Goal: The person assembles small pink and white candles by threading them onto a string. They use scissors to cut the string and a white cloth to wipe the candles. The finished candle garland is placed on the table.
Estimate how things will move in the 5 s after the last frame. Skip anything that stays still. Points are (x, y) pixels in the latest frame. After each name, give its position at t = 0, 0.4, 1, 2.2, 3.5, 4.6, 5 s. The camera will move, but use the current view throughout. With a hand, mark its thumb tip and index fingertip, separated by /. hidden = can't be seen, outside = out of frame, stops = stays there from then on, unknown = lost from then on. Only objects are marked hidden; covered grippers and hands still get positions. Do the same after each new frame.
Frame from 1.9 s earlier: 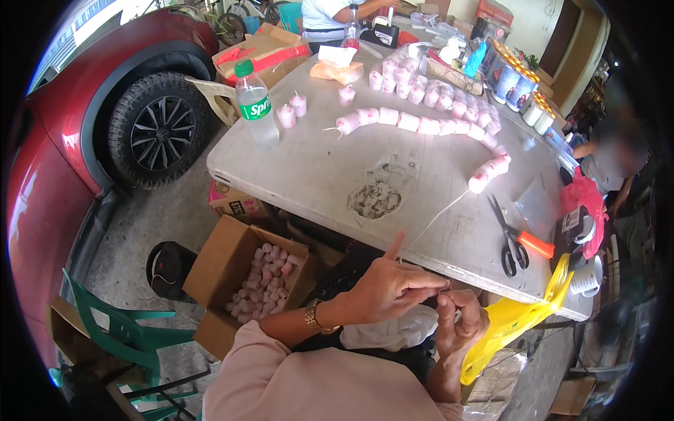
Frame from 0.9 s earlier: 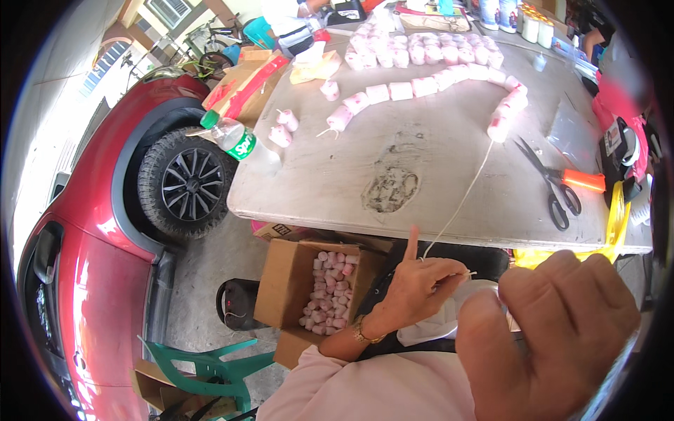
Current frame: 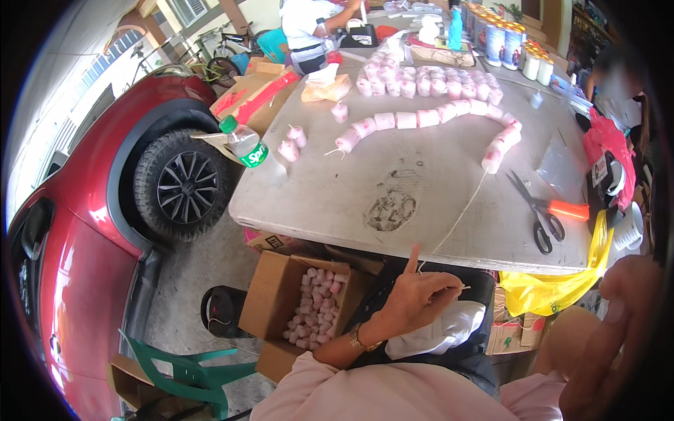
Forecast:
white string threaded with candles: (458, 219) (459, 218) (457, 219) (459, 210) (462, 201) (465, 207) (465, 206)
left hand: (451, 291)/(455, 286) (449, 289)/(454, 284) (445, 286)/(449, 284) (440, 269)/(444, 260) (448, 245)/(445, 241) (455, 263)/(456, 259) (459, 261)/(460, 256)
right hand: (601, 313)/(610, 292) (601, 315)/(609, 294) (583, 316)/(585, 300) (456, 266)/(461, 255) (463, 245)/(461, 244) (461, 256)/(472, 249) (468, 251)/(478, 247)

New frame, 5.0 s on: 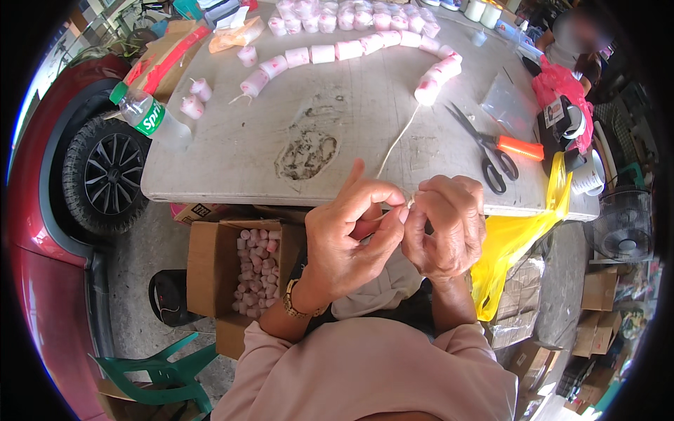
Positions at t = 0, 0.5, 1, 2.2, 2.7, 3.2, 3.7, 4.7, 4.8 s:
small pink and white candle: hidden hidden hidden (290, 122) (278, 157) (257, 201) (274, 201) stops
black-handled scissors: (484, 146) (484, 146) (484, 146) (484, 146) (484, 146) (470, 133) (436, 142) stops
white string threaded with candles: (398, 140) (418, 151) (414, 149) (362, 87) (350, 100) (347, 126) (346, 130) (350, 124) (350, 125)
left hand: (396, 208)/(397, 202) (390, 207)/(403, 198) (373, 199)/(381, 193) (287, 133)/(297, 108) (282, 160)/(281, 136) (263, 203)/(263, 180) (278, 203)/(277, 181) stops
right hand: (407, 196)/(420, 190) (422, 199)/(426, 194) (412, 202)/(413, 193) (478, 134)/(476, 123) (470, 116)/(466, 112) (472, 137)/(475, 133) (477, 130)/(462, 119) (518, 165)/(510, 153) (517, 162)/(506, 149)

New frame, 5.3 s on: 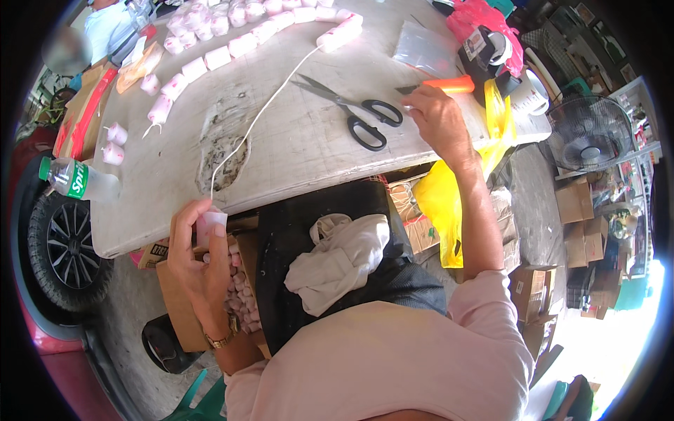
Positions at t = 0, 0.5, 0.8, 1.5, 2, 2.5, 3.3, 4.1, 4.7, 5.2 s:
small pink and white candle: (212, 227) (208, 229) (211, 229) (280, 254) (269, 279) (249, 204) (279, 209) (283, 203) (290, 201) (296, 194)
white string threaded with candles: (256, 119) (262, 111) (262, 116) (299, 132) (305, 125) (310, 138) (300, 129) (287, 125) (288, 137) (294, 124)
left hand: (212, 226)/(205, 204) (208, 227)/(202, 204) (210, 230)/(203, 207) (260, 244)/(286, 224) (259, 304)/(271, 236) (226, 194)/(262, 171) (310, 207)/(299, 194) (314, 205)/(305, 194) (318, 211)/(314, 202) (323, 213)/(323, 191)
right hand: (414, 108)/(407, 98) (422, 108)/(419, 105) (481, 159)/(481, 155) (405, 189)/(388, 169) (321, 209)/(313, 201) (347, 209)/(309, 206) (323, 181)/(301, 186) (313, 171)/(292, 179) (314, 163)/(292, 174) (326, 163)/(305, 158)

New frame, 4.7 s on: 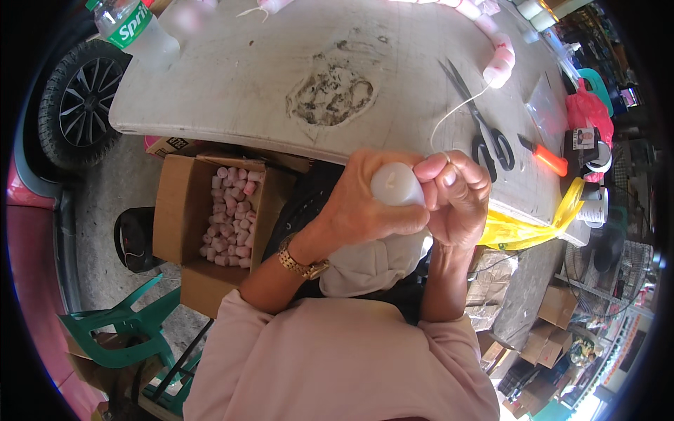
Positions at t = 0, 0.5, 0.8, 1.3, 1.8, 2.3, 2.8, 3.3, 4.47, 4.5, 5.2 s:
small pink and white candle: (397, 186) (400, 180) (286, 113) (402, 183) (373, 216) (378, 233) hidden hidden (401, 221) (392, 219) (397, 224)
white cloth: (371, 265) (371, 265) (371, 265) (371, 265) (428, 244) (429, 240) (433, 329) (448, 314) (438, 300) (436, 298) (435, 275)
white string threaded with candles: (440, 123) (444, 112) (383, 158) (447, 131) (436, 147) (431, 148) (506, 167) (490, 133) (458, 110) stops
left hand: (424, 216)/(422, 203) (420, 216)/(429, 194) (350, 134)/(337, 112) (427, 204)/(406, 158) (410, 212)/(406, 189) (386, 230)/(397, 216) (488, 262)/(492, 265) (494, 235)/(503, 227) (475, 223)/(414, 128) (468, 218)/(404, 125) (445, 222)/(442, 169)
right hand: (454, 170)/(421, 163) (452, 172)/(429, 150) (464, 198)/(443, 174) (439, 233)/(429, 220) (497, 229)/(483, 212) (491, 237)/(468, 225) (471, 266)/(450, 268) (466, 262)/(448, 258) (443, 219)/(437, 201) (443, 217)/(437, 199) (443, 213)/(439, 187)

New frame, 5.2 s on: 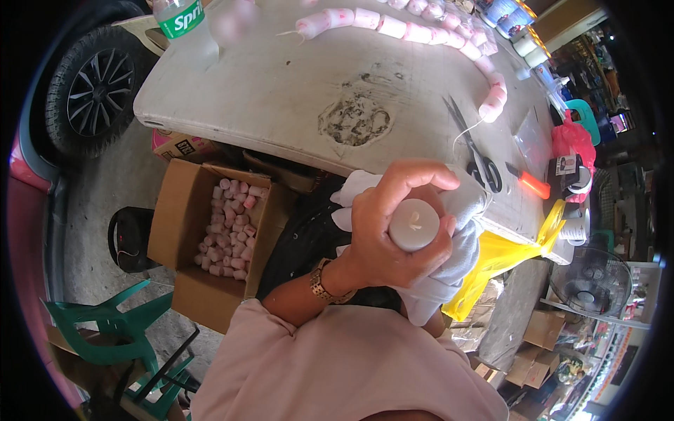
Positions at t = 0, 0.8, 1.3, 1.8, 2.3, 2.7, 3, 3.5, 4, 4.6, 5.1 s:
small pink and white candle: (414, 224) (413, 224) (411, 219) (322, 165) (386, 182) (396, 193) (401, 208) (418, 237) (416, 235) (415, 227) (358, 226)
black-handled scissors: (475, 151) (475, 151) (475, 151) (475, 151) (471, 148) (510, 203) (474, 242) (546, 306) (529, 267) (530, 264) (434, 247)
white cloth: (448, 258) (452, 250) (449, 243) (416, 266) (397, 270) stops
white string threaded with candles: (457, 139) (464, 144) (464, 146) (441, 190) (455, 177) (477, 162) (467, 170) (464, 170) (458, 178) (460, 186) (445, 200)
left hand: (449, 224)/(450, 181) (442, 223)/(456, 180) (440, 220)/(454, 182) (292, 151)/(322, 124) (396, 199)/(380, 119) (420, 205)/(419, 170) (424, 209)/(415, 195) (433, 236)/(424, 230) (427, 223)/(420, 219) (427, 218)/(418, 215) (372, 234)/(368, 209)
right hand: (444, 223)/(441, 203) (437, 227)/(438, 198) (423, 226)/(426, 192) (393, 288)/(386, 266) (471, 168)/(486, 142) (496, 215)/(503, 218) (475, 255)/(480, 256) (525, 280)/(533, 257) (522, 256)/(515, 226) (531, 262)/(523, 243) (425, 248)/(417, 246)

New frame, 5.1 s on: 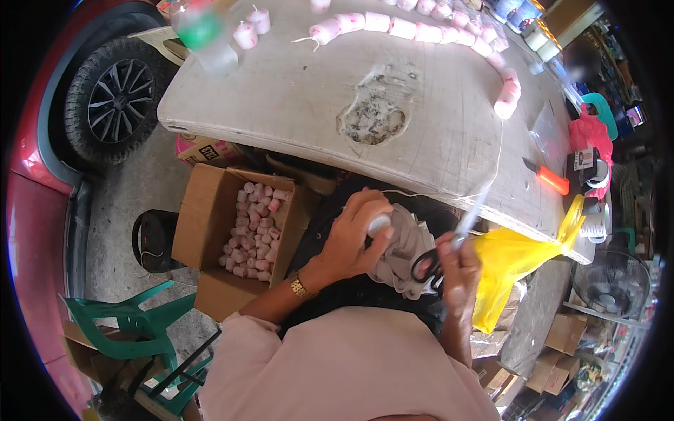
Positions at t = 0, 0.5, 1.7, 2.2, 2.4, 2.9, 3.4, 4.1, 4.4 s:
small pink and white candle: (378, 224) (334, 222) (339, 210) (368, 212) (370, 208) (367, 203) (323, 171) (422, 179) (387, 59)
black-handled scissors: (453, 244) (401, 276) (408, 255) (415, 238) (414, 234) (416, 235) (521, 165) (521, 152) (521, 152)
white string threaded with candles: (463, 197) (437, 190) (480, 192) (486, 201) (485, 200) (481, 199) (434, 135) (436, 121) (406, 114)
left hand: (392, 232)/(388, 207) (349, 232)/(352, 218) (325, 189)/(410, 158) (350, 189)/(435, 178) (360, 183)/(435, 176) (357, 180)/(420, 165) (319, 153)/(331, 100) (402, 184)/(403, 121) (373, 160)/(382, 144)
right hand: (445, 245)/(437, 243) (406, 301)/(381, 283) (399, 297)/(400, 250) (399, 280)/(404, 227) (400, 275)/(405, 225) (403, 269)/(411, 225) (512, 177)/(519, 182) (422, 178)/(433, 151) (392, 57)/(406, 41)

